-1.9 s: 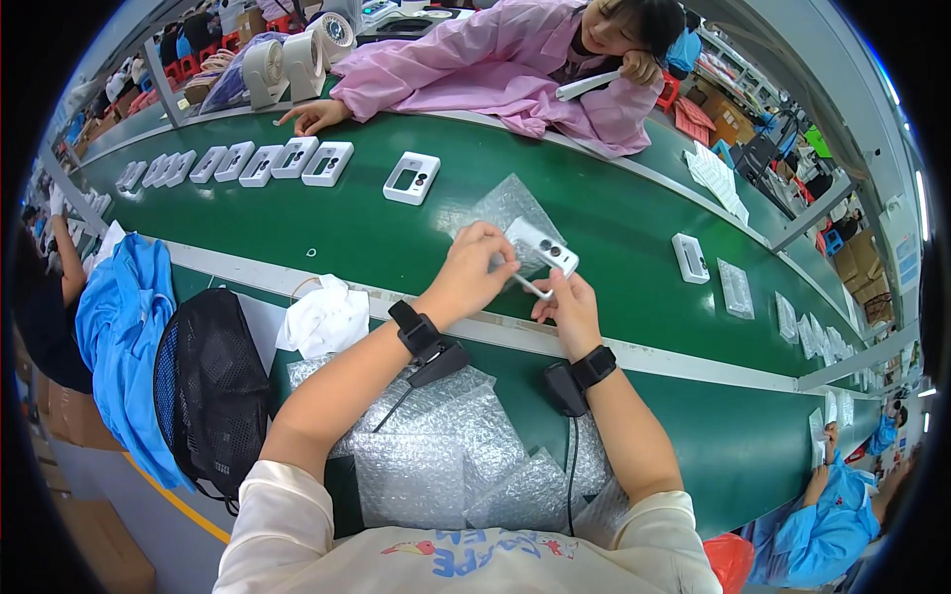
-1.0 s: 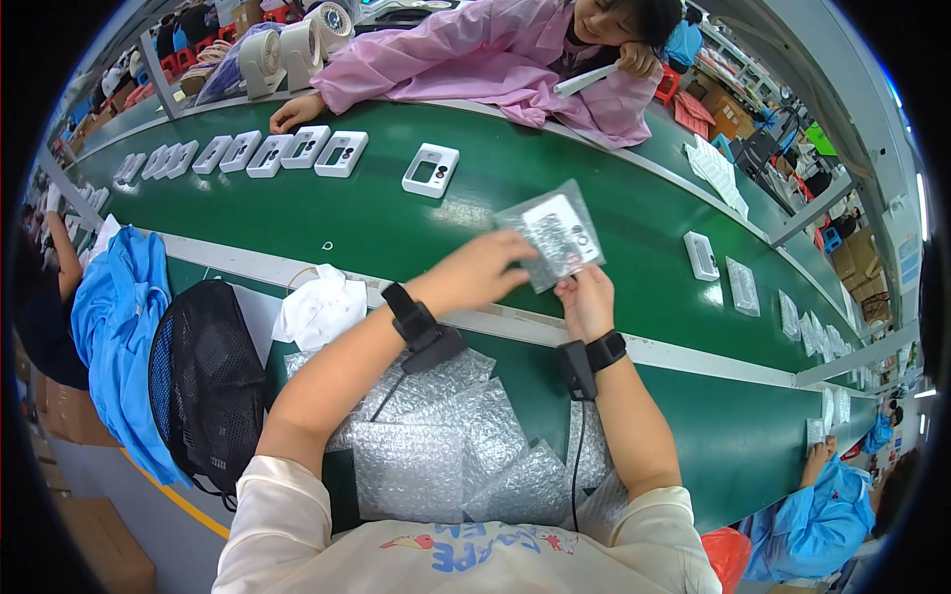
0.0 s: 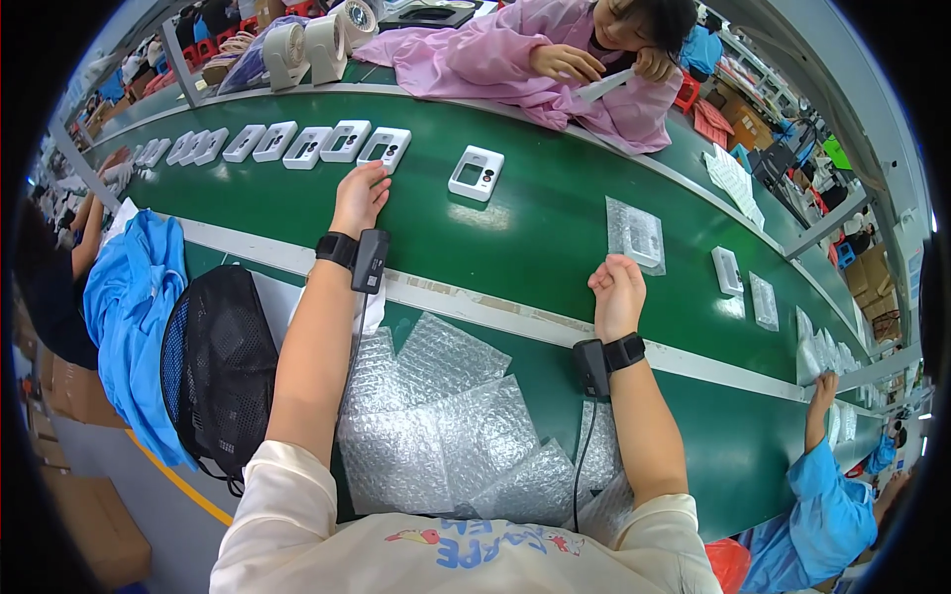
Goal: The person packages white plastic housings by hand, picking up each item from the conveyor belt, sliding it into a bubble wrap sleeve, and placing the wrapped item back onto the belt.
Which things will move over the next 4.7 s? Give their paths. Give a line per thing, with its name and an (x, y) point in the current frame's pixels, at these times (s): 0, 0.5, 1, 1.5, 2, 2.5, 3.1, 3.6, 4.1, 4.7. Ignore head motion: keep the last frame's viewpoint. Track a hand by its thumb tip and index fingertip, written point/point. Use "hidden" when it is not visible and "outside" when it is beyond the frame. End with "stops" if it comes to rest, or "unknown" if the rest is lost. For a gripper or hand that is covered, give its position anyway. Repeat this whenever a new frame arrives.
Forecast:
white plastic housing: (383, 150) (383, 150) (409, 152) (433, 182) (574, 244) (563, 251) (583, 241) (569, 240) (537, 237) (474, 266)
bubble wrap sleeve: (483, 431) (483, 431) (483, 431) (483, 431) (483, 431) (479, 427) (480, 226) (459, 265) (467, 267) (438, 214)
left hand: (378, 170)/(382, 163) (401, 182)/(379, 150) (410, 195)/(395, 162) (422, 204)/(432, 196) (530, 301)/(536, 289) (502, 397)/(520, 382) (453, 226)/(460, 213) (427, 240)/(440, 211) (455, 297)/(454, 282) (451, 228)/(444, 225)
right hand: (612, 260)/(609, 257) (607, 260)/(603, 260) (600, 261)/(597, 262) (592, 264)/(588, 258) (557, 280)/(560, 248) (560, 285)/(561, 250) (577, 272)/(587, 242) (568, 271)/(571, 242) (550, 267)/(551, 239) (502, 280)/(509, 250)

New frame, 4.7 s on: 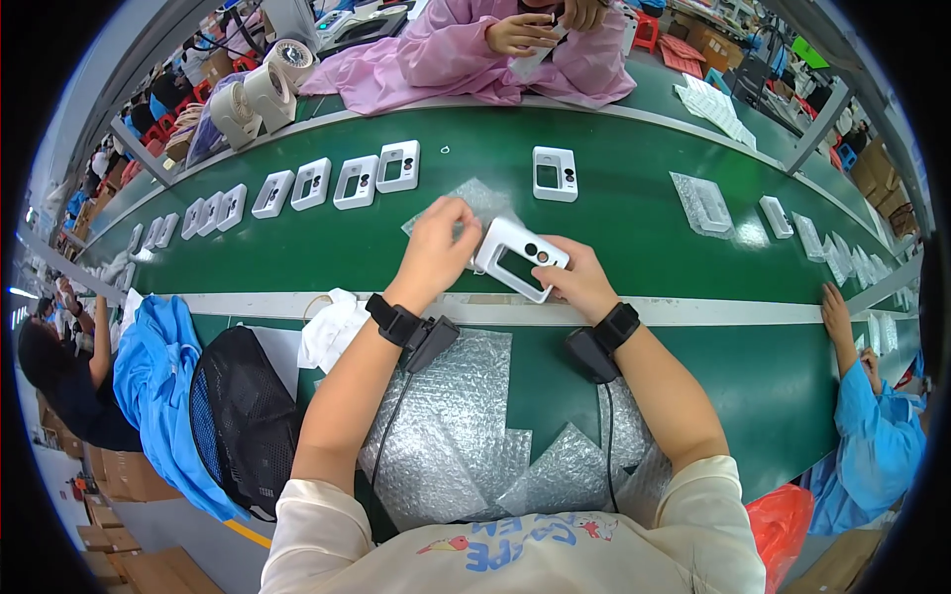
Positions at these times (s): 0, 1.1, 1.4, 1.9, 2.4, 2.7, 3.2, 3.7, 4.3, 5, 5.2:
white plastic housing: (522, 258) (485, 223) (512, 221) (653, 206) (665, 222) stops
bubble wrap sleeve: (464, 217) (475, 220) (512, 220) (648, 204) (662, 222) stops
white plastic housing: (355, 181) (355, 181) (355, 181) (355, 181) (423, 214) (507, 251) (536, 223) (535, 219) (506, 227) (471, 245) (466, 246)
bubble wrap sleeve: (464, 383) (464, 383) (464, 383) (464, 383) (464, 383) (464, 383) (446, 387) (450, 308) (423, 293) (426, 304) (416, 298)
left hand: (472, 229)/(464, 228) (520, 256)/(513, 246) (515, 255)/(509, 246) (398, 223)/(384, 197) (433, 232)/(433, 220) (512, 297)/(518, 270) (454, 340)/(455, 320) (445, 263)/(447, 246) (448, 324)/(445, 303) (420, 326)/(447, 303) (424, 316)/(446, 296)
right hand: (536, 268)/(533, 237) (533, 254)/(527, 242) (546, 245)/(542, 231) (651, 215)/(651, 216) (560, 230)/(563, 207) (532, 257)/(526, 237) (564, 243)/(555, 224) (569, 237)/(559, 220) (556, 239)/(542, 221) (537, 246)/(521, 224) (532, 246)/(516, 223)

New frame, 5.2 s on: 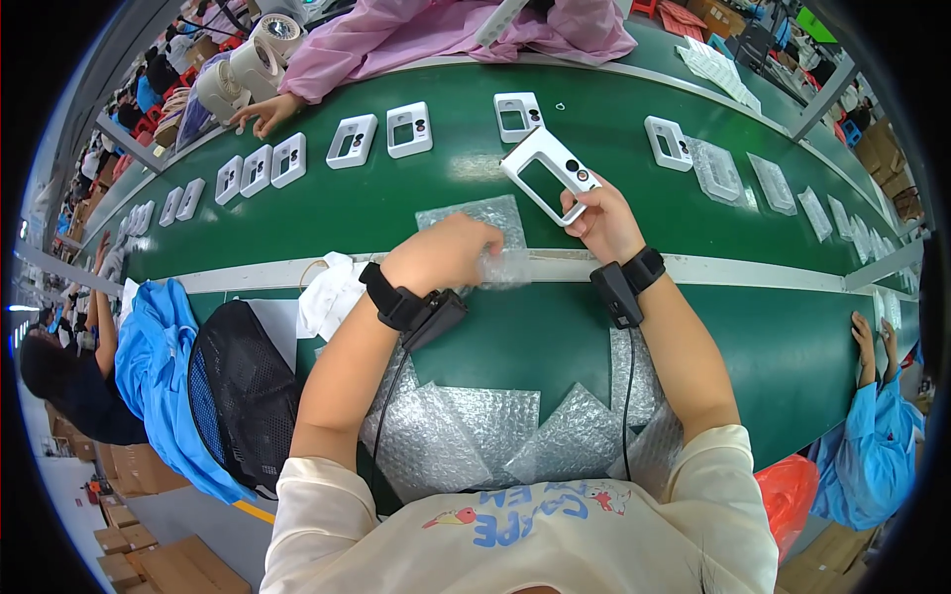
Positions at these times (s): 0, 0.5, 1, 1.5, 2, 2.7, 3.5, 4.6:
white plastic housing: (551, 177) (523, 194) (496, 218) (482, 188) (648, 151) (668, 176) stops
bubble wrap sleeve: (475, 242) (463, 196) (466, 195) (469, 184) (645, 151) (662, 176) stops
white plastic housing: (351, 141) (351, 141) (351, 141) (351, 141) (351, 141) (410, 181) (490, 170) (502, 231)
left hand: (471, 268)/(493, 246) (460, 192)/(453, 190) (492, 212)/(491, 206) (502, 213)/(500, 204) (405, 181)/(391, 148) (441, 204)/(438, 187) (564, 440)/(590, 423) (542, 413)/(567, 387)
right hand: (582, 192)/(562, 171) (546, 213)/(538, 174) (511, 227)/(510, 208) (530, 198)/(525, 196) (666, 168)/(665, 166) (529, 202)/(519, 184) (543, 200)/(530, 163) (546, 244)/(526, 206)

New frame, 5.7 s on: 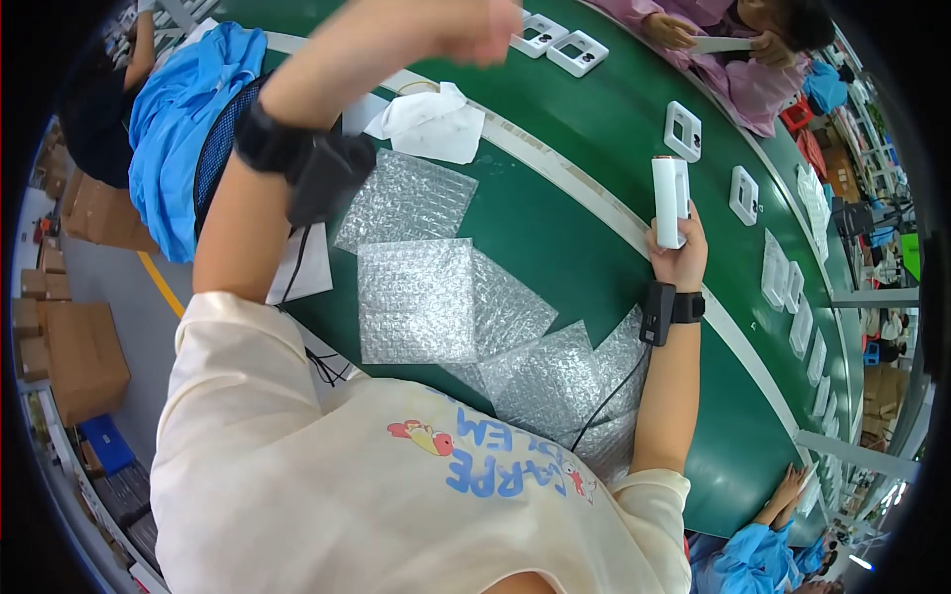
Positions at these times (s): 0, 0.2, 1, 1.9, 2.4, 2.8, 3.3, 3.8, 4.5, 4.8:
white plastic housing: (670, 200) (661, 198) (687, 181) (649, 162) (623, 150) (597, 163) (589, 138) (647, 146) (701, 175) (701, 175)
bubble wrap sleeve: (416, 301) (416, 301) (591, 180) (581, 169) (557, 137) (557, 109) (592, 108) (650, 133) (745, 191) (745, 191)
bubble wrap sleeve: (505, 312) (505, 312) (505, 312) (505, 312) (505, 312) (505, 312) (505, 312) (505, 312) (505, 312) (442, 334)
left hand: outside/(507, 18) (420, 271)/(435, 224) (577, 159)/(583, 143) (569, 208)/(581, 194) (560, 159)/(558, 151) (565, 136)/(561, 133) (592, 173)/(588, 167) (588, 213)/(584, 204) (508, 307)/(520, 296) (508, 317)/(513, 310)
right hand: (678, 215)/(671, 187) (671, 214)/(664, 185) (692, 196)/(682, 180) (659, 178)/(662, 159) (631, 173)/(650, 152) (599, 177)/(608, 151) (586, 165)/(612, 152) (645, 172)/(653, 172) (590, 160)/(609, 132) (576, 132)/(600, 109)

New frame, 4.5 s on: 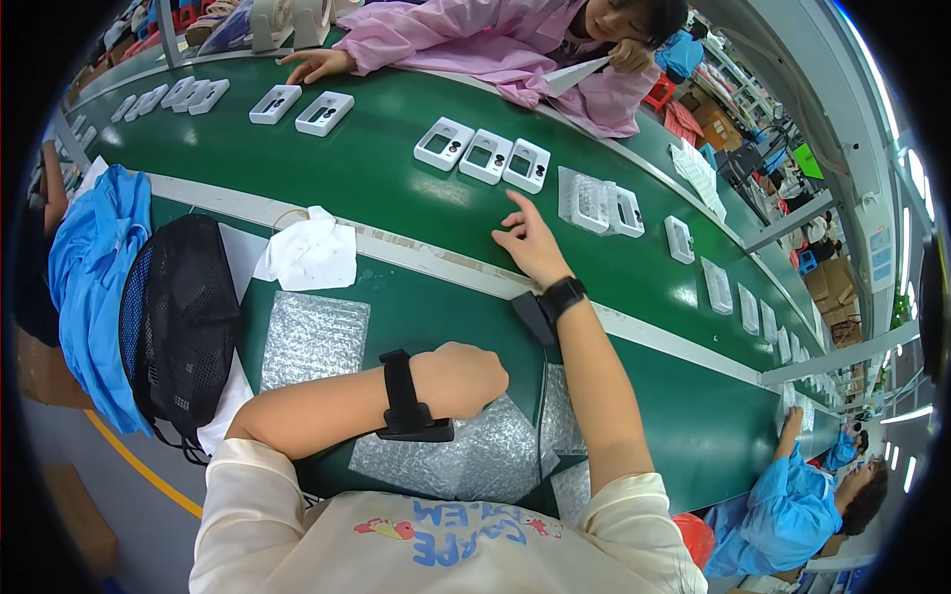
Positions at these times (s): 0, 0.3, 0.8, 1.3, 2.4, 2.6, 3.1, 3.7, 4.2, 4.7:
white plastic housing: (486, 156) (486, 156) (495, 204) (507, 244) (576, 252) (552, 249) (511, 251) (563, 209) (594, 242) (594, 242)
bubble wrap sleeve: (416, 457) (416, 465) (425, 348) hidden (444, 246) (459, 245) (460, 241) (558, 208) (594, 242) (594, 242)
white plastic housing: (526, 165) (526, 165) (526, 165) (526, 165) (526, 165) (526, 165) (526, 165) (526, 165) (612, 209) (604, 213)
bubble wrap sleeve: (495, 453) (495, 453) (495, 453) (495, 453) (495, 453) (495, 453) (495, 453) (495, 453) (488, 424) (444, 289)
left hand: (463, 402)/(470, 388) (467, 411)/(468, 403) (456, 278)/(465, 259) (469, 245)/(495, 220) (435, 215)/(434, 226) (442, 213)/(440, 211) (461, 221)/(458, 214) (474, 402)/(485, 378) (467, 377)/(472, 362) (414, 256)/(428, 234)
right hand: (496, 229)/(507, 193) (475, 204)/(493, 172) (522, 212)/(530, 208) (534, 237)/(535, 218) (520, 227)/(513, 198) (509, 231)/(504, 204) (462, 233)/(478, 211) (558, 216)/(561, 210) (580, 218)/(591, 212) (608, 214)/(600, 224)

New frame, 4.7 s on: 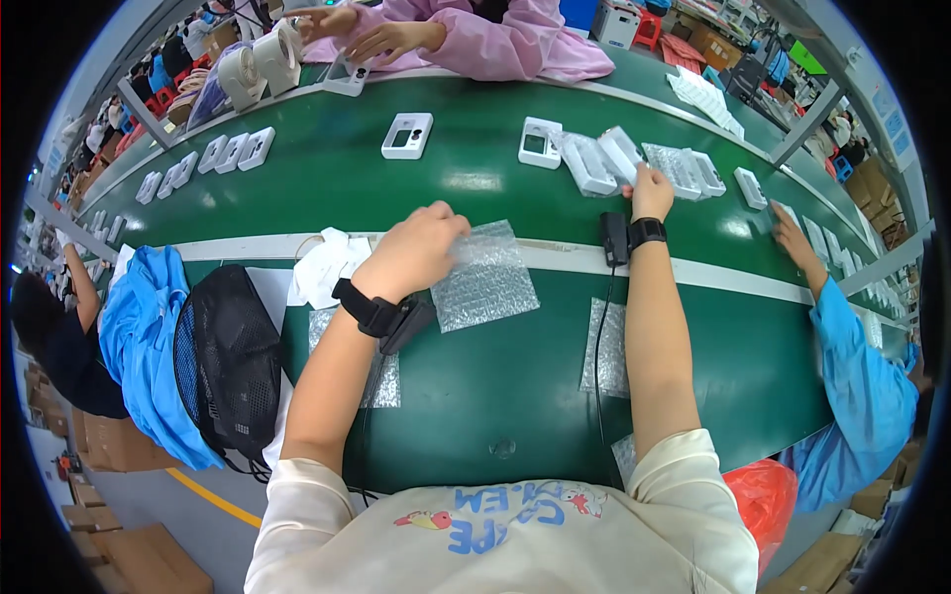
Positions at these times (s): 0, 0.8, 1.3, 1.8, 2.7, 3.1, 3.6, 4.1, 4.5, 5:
white plastic housing: (621, 156) (513, 198) (495, 203) (576, 198) (664, 200) (675, 199) stops
bubble wrap sleeve: (481, 276) (473, 261) (483, 224) (523, 217) (660, 200) (675, 199) stops
white plastic housing: (407, 135) (407, 135) (407, 135) (407, 135) (407, 135) (407, 135) (407, 135) (407, 135) (470, 146) (488, 165)
bubble wrap sleeve: (624, 456) (624, 456) (624, 456) (624, 456) (669, 419) (630, 402) (446, 289) (438, 262) (451, 211) (427, 189)
left hand: (453, 253)/(460, 229) (473, 234)/(464, 231) (473, 201)/(466, 193) (503, 218)/(504, 207) (622, 448)/(631, 440) (621, 463)/(621, 459) (460, 289)/(466, 266) (442, 256)/(448, 243) (420, 201)/(432, 193) (398, 191)/(402, 181)
right hand: (637, 163)/(633, 175) (534, 186)/(523, 167) (504, 180)/(500, 158) (512, 168)/(509, 147) (673, 176)/(688, 170) (575, 159)/(576, 157) (552, 168)/(557, 162) (517, 151)/(514, 148) (491, 168)/(494, 156) (515, 177)/(525, 173)

